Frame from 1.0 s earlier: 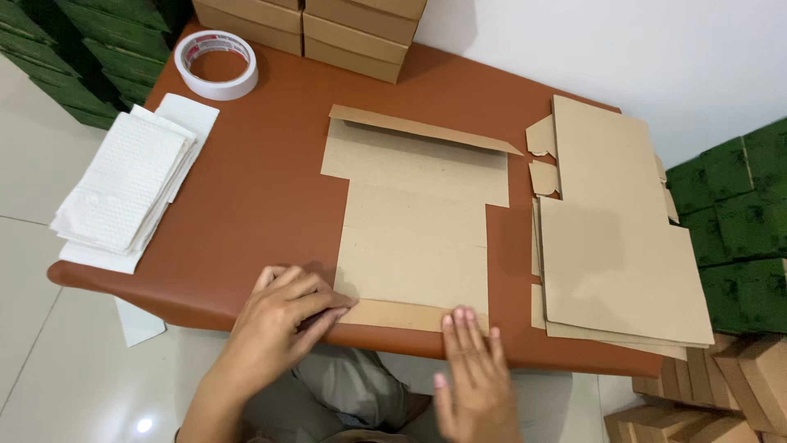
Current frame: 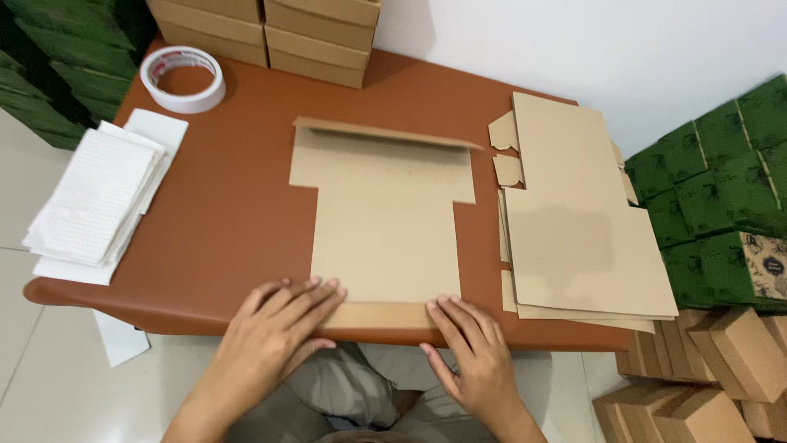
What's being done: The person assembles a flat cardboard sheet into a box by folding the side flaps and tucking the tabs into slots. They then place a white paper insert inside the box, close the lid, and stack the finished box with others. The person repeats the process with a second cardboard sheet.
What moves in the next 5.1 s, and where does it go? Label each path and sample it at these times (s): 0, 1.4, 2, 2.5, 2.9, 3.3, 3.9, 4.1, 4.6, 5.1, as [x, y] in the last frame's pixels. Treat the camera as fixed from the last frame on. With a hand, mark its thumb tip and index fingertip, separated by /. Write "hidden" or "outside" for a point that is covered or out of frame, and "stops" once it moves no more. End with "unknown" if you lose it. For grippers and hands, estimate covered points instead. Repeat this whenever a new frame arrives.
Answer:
flat brown cardboard box blank: [385, 224] [395, 215] [395, 216] [394, 218] [387, 215] [412, 221] [413, 204] [421, 210] [410, 216] [405, 212]
left hand: [336, 343]/[345, 291] [347, 235]/[361, 219] [304, 237]/[339, 190] [306, 232]/[334, 194] [317, 223]/[337, 182] [377, 178]/[377, 141] [288, 180]/[297, 154] [295, 220]/[295, 172] [304, 265]/[315, 248] [310, 283]/[294, 280]
right hand: [425, 344]/[430, 306] [437, 223]/[425, 203] [294, 304]/[316, 244] [438, 290]/[441, 256] [390, 252]/[402, 178] [431, 254]/[423, 239] [536, 212]/[538, 226] [544, 217]/[528, 209] [336, 342]/[334, 282] [335, 265]/[340, 248]

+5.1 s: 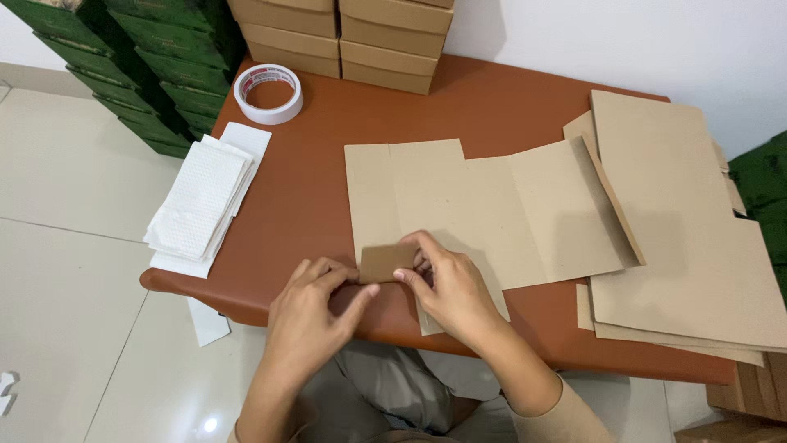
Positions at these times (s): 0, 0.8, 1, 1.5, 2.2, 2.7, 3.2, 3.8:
flat brown cardboard box blank: [471, 221] [457, 214] [455, 212] [464, 217] [480, 260] [484, 252] stops
left hand: [375, 289]/[359, 285] [347, 257]/[369, 254] [346, 258]/[366, 254] [345, 260]/[368, 255] [400, 373]/[420, 289] [419, 306]/[397, 291] [396, 282]/[423, 281] [397, 287]/[423, 281]
right hand: [399, 272]/[403, 255] [421, 295]/[392, 271] [380, 307]/[356, 278] [448, 304]/[422, 277] [489, 366]/[469, 314] [478, 308]/[497, 266] [463, 348]/[462, 311] [460, 335]/[449, 308]

